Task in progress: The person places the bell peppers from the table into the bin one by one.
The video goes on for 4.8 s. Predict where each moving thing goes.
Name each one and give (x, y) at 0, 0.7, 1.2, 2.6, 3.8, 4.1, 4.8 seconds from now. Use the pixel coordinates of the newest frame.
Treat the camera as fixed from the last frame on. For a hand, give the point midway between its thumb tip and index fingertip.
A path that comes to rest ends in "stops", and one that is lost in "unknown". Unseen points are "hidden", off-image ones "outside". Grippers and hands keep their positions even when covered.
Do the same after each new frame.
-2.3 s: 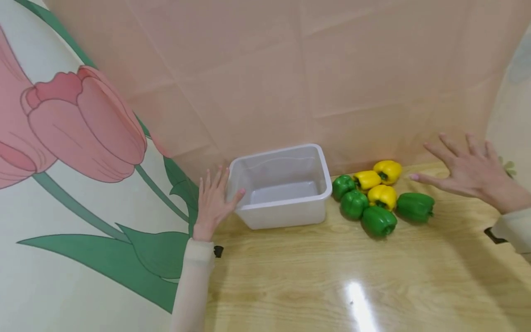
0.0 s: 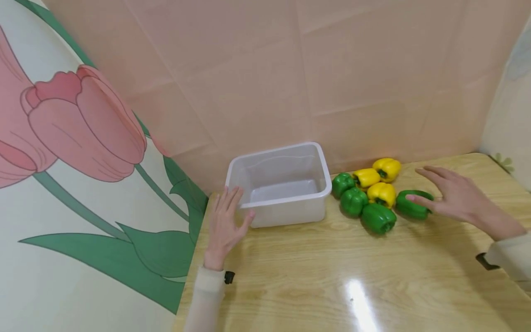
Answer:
right hand: (424, 184) (420, 190) (418, 194) (414, 200) stops

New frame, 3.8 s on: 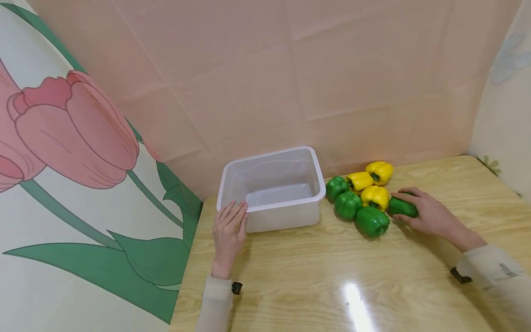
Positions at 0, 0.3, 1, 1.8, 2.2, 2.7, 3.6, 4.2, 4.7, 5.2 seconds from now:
green bell pepper: (405, 207) (405, 205) (405, 205) (408, 203) (406, 200) (404, 198) (398, 196) (393, 191) (389, 188) (384, 185)
right hand: (404, 206) (404, 207) (404, 204) (406, 203) (404, 198) (404, 200) (396, 197) (392, 192) (387, 189) (381, 185)

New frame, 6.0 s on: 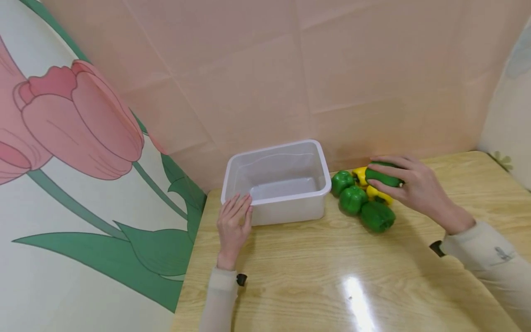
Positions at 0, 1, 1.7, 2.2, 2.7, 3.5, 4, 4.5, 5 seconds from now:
green bell pepper: (384, 175) (372, 168) (363, 164) (356, 162) (347, 160) (338, 156) (333, 155) (325, 152) (318, 150)
right hand: (382, 178) (370, 172) (360, 166) (353, 165) (343, 162) (335, 157) (331, 157) (321, 155) (316, 153)

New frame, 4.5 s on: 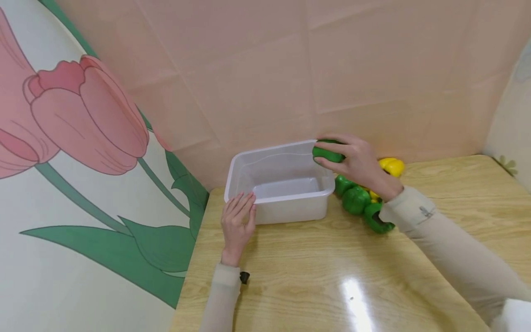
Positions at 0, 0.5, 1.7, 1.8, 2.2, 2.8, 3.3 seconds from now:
green bell pepper: (329, 152) (323, 150) (306, 145) (304, 145) (297, 144) (289, 144) (284, 148)
right hand: (325, 154) (320, 153) (304, 149) (302, 148) (295, 147) (289, 146) (284, 151)

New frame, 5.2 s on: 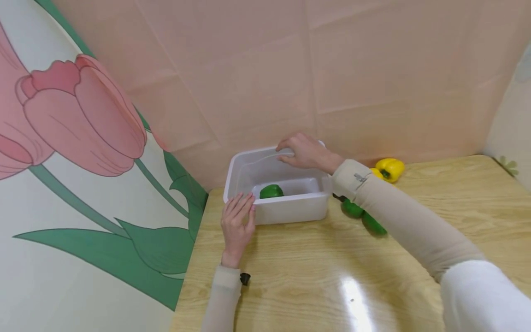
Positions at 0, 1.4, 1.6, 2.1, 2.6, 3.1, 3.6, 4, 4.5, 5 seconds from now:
right hand: (287, 156) (315, 158) (318, 160) (327, 163) (339, 169) (355, 175) (362, 179) (367, 182) (374, 188) (379, 194)

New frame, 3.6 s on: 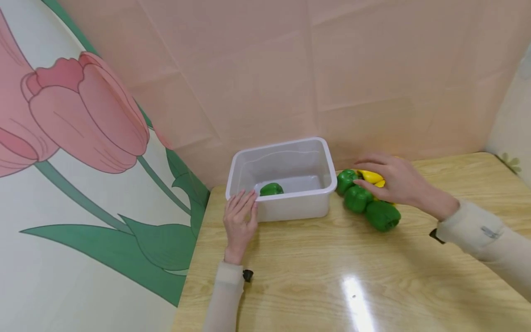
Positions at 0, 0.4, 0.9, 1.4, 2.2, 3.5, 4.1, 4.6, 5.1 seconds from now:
right hand: (364, 176) (370, 179) (376, 185) (382, 192) (386, 204) (385, 215) (383, 217) (380, 221) (380, 223)

